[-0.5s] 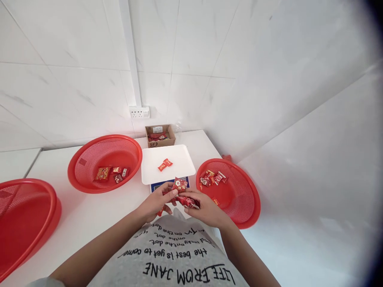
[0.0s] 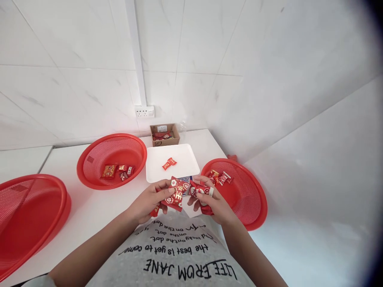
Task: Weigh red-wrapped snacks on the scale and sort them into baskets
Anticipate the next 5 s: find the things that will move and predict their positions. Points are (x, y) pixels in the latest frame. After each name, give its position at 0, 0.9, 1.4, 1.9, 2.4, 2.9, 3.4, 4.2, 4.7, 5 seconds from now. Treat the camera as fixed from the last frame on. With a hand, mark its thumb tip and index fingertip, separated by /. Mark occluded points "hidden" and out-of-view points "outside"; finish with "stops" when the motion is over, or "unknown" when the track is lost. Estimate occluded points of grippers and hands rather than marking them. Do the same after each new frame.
red snack packet with gold and white pattern: (176, 194) (181, 199) (172, 191) (174, 168) stops
red snack packet with white edges: (198, 191) (194, 206) (187, 204) (192, 204) (184, 202) (181, 198) (185, 203) (187, 201) (199, 188) (196, 187)
small orange-red candy: (154, 212) (151, 210) (149, 209) (161, 193) (160, 213) (155, 212) (153, 220) (154, 214) (155, 211) (150, 207)
red packet with round white logo: (206, 210) (201, 217) (196, 220) (201, 224) (194, 223) (199, 221) hidden hidden (211, 221) (205, 217)
left hand: (177, 189)/(177, 191) (179, 207)/(178, 211) (167, 187)/(162, 194) (174, 175)/(172, 180) (181, 198)/(181, 194) (176, 193)/(169, 196) (178, 201)/(179, 197) (188, 207)/(190, 196) (171, 184)/(173, 188) (158, 182)/(167, 181)
right hand: (196, 193)/(193, 181) (188, 192)/(190, 199) (181, 196)/(183, 202) (189, 197)/(188, 202) (184, 195)/(187, 182) (187, 193)/(182, 195) (191, 197)/(187, 199) (186, 210)/(182, 197) (205, 186)/(197, 198) (200, 183)/(193, 193)

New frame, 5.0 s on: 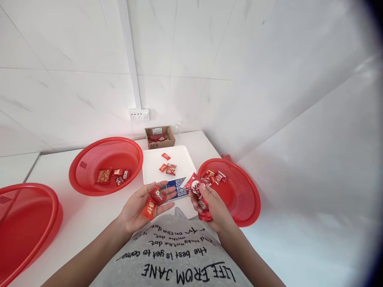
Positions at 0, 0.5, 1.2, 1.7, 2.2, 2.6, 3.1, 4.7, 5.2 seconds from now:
red plastic mesh basket: (106, 166) (106, 166) (106, 166) (106, 166) (106, 166) (106, 166) (106, 166) (102, 200) outside
red plastic mesh basket: (24, 230) (24, 230) (24, 230) (24, 230) (24, 230) (24, 230) (24, 230) (24, 230) (50, 187)
red snack packet with white edges: (195, 186) (190, 186) (183, 168) stops
small orange-red candy: (150, 209) (143, 217) (141, 224) (165, 215) (181, 213) (179, 215) (182, 208) (210, 199) hidden
small dark red candy: (157, 196) (152, 206) (149, 212) hidden hidden hidden hidden hidden hidden
red packet with round white logo: (205, 214) (198, 212) (189, 196) (194, 212) (189, 216) (186, 220) (188, 223) (214, 209) (213, 200)
left hand: (157, 184)/(166, 182) (155, 197)/(160, 191) (151, 202)/(153, 198) (175, 193)/(177, 193) (194, 222)/(196, 196) (189, 224)/(193, 200) (136, 190)/(136, 184) (68, 194)/(64, 197) unknown
right hand: (199, 182)/(192, 192) (193, 183)/(190, 190) (181, 180)/(182, 183) (194, 191)/(184, 193) (187, 186)/(171, 193) (186, 191)/(175, 196) (185, 194)/(179, 197) (211, 189)/(208, 188) (209, 194)/(207, 193)

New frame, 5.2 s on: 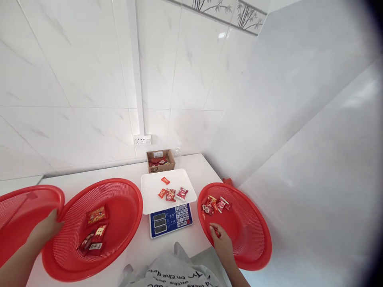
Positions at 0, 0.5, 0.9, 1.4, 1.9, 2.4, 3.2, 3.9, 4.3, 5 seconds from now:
red plastic mesh basket: (43, 221) (66, 193) (93, 189) (109, 185) (102, 193) stops
red snack packet with gold and white pattern: (171, 195) (171, 195) (171, 195) (171, 195) (171, 195) (165, 194) (97, 191) stops
red snack packet with white edges: (183, 193) (183, 193) (183, 193) (183, 193) (183, 193) (183, 193) (183, 193) (162, 186) (107, 203) (107, 203)
small orange-red candy: (165, 180) (165, 180) (165, 180) (165, 180) (165, 180) (165, 180) (165, 179) (134, 188) (109, 194) (109, 194)
red packet with round white logo: (217, 232) (215, 232) (215, 233) (216, 232) (215, 234) (214, 232) (215, 231) (216, 230) (216, 232) (209, 221)
right hand: (211, 225)/(210, 224) (210, 227)/(207, 224) (210, 227)/(208, 225) (210, 227)/(208, 225) (211, 229)/(208, 225) (212, 231)/(208, 226) (213, 228)/(210, 224) (213, 227)/(211, 224) (213, 227)/(211, 225) (205, 217)/(203, 215)

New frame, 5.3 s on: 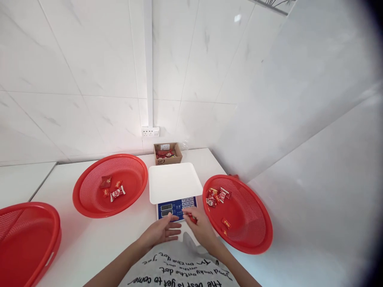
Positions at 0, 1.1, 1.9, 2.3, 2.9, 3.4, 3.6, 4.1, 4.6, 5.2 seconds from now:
small orange-red candy: hidden hidden (176, 229) (174, 224) (177, 221) (174, 221) (176, 227) (177, 229) (168, 188) (168, 188)
small dark red candy: hidden (177, 224) (169, 237) (169, 236) (167, 235) hidden hidden hidden (166, 225) (169, 221)
red packet with round white logo: (193, 218) (183, 214) (179, 185) stops
left hand: (173, 212)/(179, 220) (178, 211)/(186, 214) (177, 218)/(174, 225) (174, 216)/(173, 227) (176, 214)/(173, 230) (177, 218)/(173, 223) (177, 223)/(171, 226) (175, 223)/(170, 227) (169, 223)/(168, 224) (171, 222)/(170, 222)
right hand: (185, 215)/(181, 212) (184, 219)/(183, 219) (176, 222)/(175, 225) (174, 222)/(180, 229) (177, 221)/(184, 230) (177, 224)/(180, 232) (175, 220)/(175, 227) (175, 216)/(179, 222) (169, 218)/(168, 217) (182, 222)/(182, 223)

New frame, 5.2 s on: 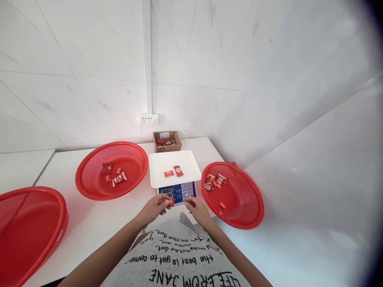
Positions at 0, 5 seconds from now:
small dark red candy: (170, 203) (175, 177)
left hand: (172, 204)/(171, 204) (158, 209)/(161, 206)

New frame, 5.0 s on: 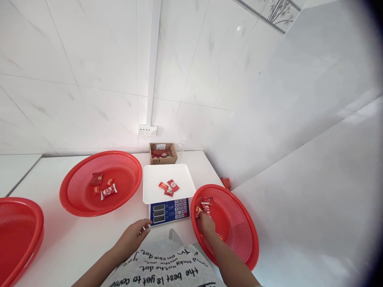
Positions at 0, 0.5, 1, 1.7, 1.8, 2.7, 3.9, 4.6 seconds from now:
red and gold biscuit packet: hidden (197, 210) (163, 215) (166, 211) (166, 210) (171, 220) (181, 225) (183, 229)
dark red snack packet: hidden hidden (175, 238) (176, 251) (178, 250) hidden hidden hidden
left hand: (149, 228)/(153, 225) (166, 222)/(166, 221) (168, 214)/(169, 211) (163, 210)/(170, 210) (162, 211)/(169, 210) (168, 222)/(170, 216) (168, 220)/(167, 220) (174, 227)/(170, 236)

